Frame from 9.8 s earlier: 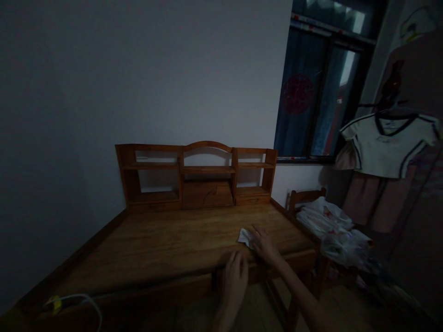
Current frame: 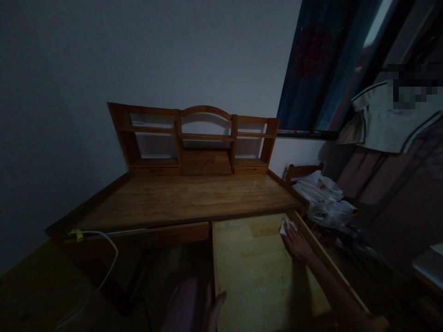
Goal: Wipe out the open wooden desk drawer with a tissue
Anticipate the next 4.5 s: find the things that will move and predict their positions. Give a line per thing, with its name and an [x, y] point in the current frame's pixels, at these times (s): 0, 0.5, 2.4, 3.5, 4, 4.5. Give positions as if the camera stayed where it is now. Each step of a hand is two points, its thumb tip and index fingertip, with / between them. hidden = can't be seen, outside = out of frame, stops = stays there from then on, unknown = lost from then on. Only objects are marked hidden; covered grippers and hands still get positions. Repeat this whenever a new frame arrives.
white tissue: [287, 227] [271, 228] [224, 245] [289, 231] [275, 218] [250, 221]
right hand: [284, 238]/[285, 224] [265, 236]/[270, 223] [228, 260]/[220, 245] [290, 240]/[290, 227] [271, 222]/[271, 212] [245, 226]/[247, 216]

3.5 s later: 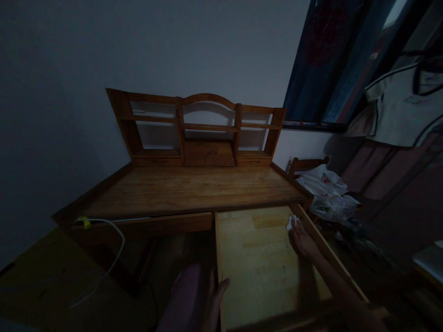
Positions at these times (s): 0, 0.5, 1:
white tissue: [292, 223] [278, 211] [253, 213]
right hand: [293, 232]/[293, 220] [274, 214]/[275, 205] [248, 218]/[250, 208]

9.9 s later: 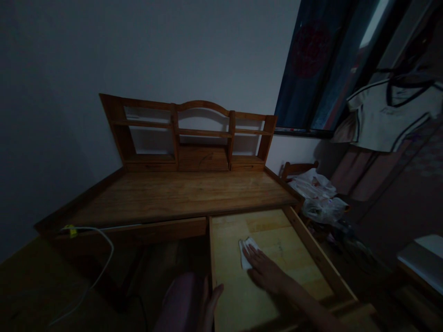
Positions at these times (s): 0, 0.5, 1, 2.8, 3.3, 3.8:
white tissue: [247, 252] [282, 242] hidden [221, 260] [220, 259] [219, 244]
right hand: [251, 271]/[245, 250] [282, 255]/[280, 239] unknown

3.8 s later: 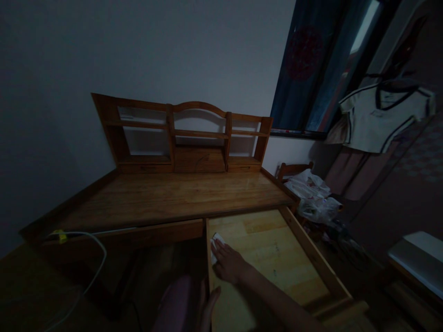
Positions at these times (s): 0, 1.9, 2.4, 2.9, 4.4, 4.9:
white tissue: [216, 246] [292, 243] [283, 253] [248, 251] [260, 230] [269, 231]
right hand: [216, 269]/[211, 246] [294, 257]/[292, 240] [280, 267]/[279, 248] [250, 267]/[246, 247] [258, 241]/[257, 227] [265, 243]/[267, 228]

